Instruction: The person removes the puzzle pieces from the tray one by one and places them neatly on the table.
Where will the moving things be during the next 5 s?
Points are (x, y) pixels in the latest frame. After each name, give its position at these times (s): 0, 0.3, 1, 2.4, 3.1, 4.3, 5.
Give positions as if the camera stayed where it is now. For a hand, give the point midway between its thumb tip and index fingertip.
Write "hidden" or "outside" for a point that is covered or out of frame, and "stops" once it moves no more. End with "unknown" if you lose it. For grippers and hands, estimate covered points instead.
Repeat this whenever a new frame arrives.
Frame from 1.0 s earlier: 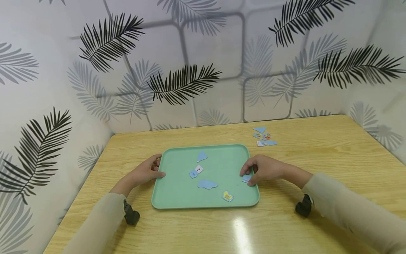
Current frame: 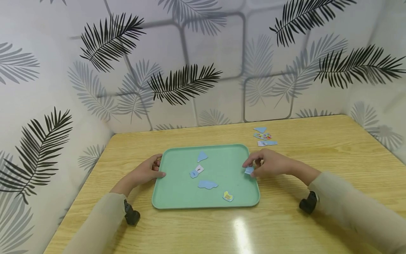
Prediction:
small blue puzzle piece: (249, 170) (253, 165) (263, 159) (269, 152) stops
right hand: (245, 169) (248, 163) (258, 156) (264, 150) (264, 150) (264, 149) (260, 151)

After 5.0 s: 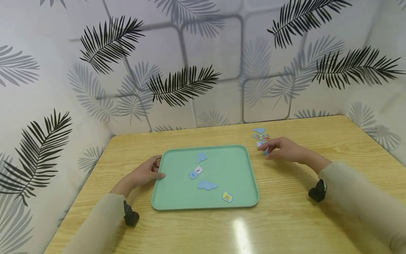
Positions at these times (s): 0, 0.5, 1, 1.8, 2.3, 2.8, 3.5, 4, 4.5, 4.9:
yellow and white puzzle piece: (227, 198) (227, 198) (227, 198) (227, 198) (227, 198) (227, 197) (228, 197) (228, 193) (231, 187) (235, 183)
right hand: (258, 152) (246, 160) (234, 172) (227, 189) (226, 191) (227, 192) (227, 192) (227, 189) (230, 184) (233, 181)

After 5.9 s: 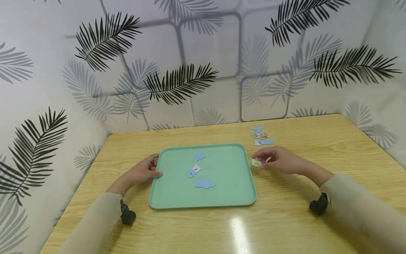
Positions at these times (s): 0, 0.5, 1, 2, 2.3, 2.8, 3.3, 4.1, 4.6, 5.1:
yellow and white puzzle piece: (256, 163) (266, 159) stops
right hand: (253, 160) (262, 156) (266, 155) (264, 156) (264, 155) (265, 155) (265, 155) (250, 152) (232, 159) (215, 169)

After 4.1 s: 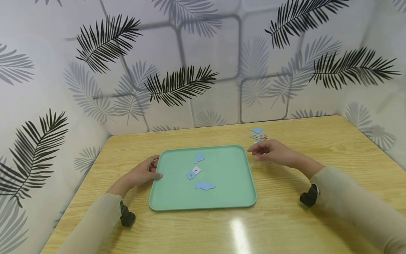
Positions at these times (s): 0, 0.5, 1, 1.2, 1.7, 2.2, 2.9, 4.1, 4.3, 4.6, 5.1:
long wavy blue puzzle piece: (205, 186) (205, 186) (205, 186) (205, 186) (205, 186) (205, 186) (204, 185) (213, 178) (218, 174) (229, 168) (247, 163)
right hand: (250, 153) (232, 160) (216, 170) (211, 174) (205, 180) (204, 181) (203, 182) (214, 174) (218, 171) (227, 166) (244, 161)

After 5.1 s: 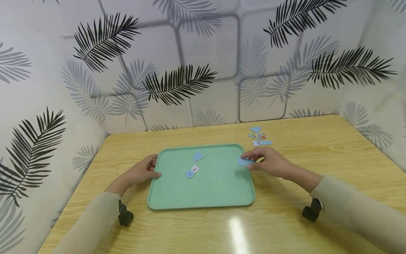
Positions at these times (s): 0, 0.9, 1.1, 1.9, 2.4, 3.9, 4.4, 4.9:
long wavy blue puzzle piece: (246, 162) (268, 163) (270, 163) (271, 166) stops
right hand: (243, 160) (262, 160) (265, 160) (266, 163) (266, 163) (265, 163) (262, 156) (244, 153)

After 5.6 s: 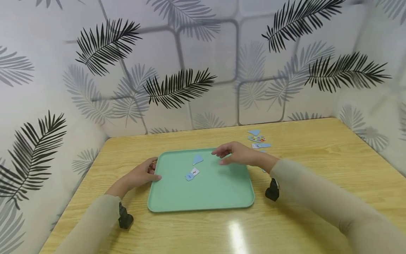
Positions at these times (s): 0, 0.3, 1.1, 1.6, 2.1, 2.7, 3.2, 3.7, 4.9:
triangular blue puzzle piece: (198, 159) (198, 159) (198, 159) (198, 159) (197, 160) (198, 160) (200, 160) (206, 158) (233, 161)
right hand: (217, 156) (208, 156) (201, 154) (200, 156) (199, 157) (199, 158) (202, 158) (208, 156) (232, 159)

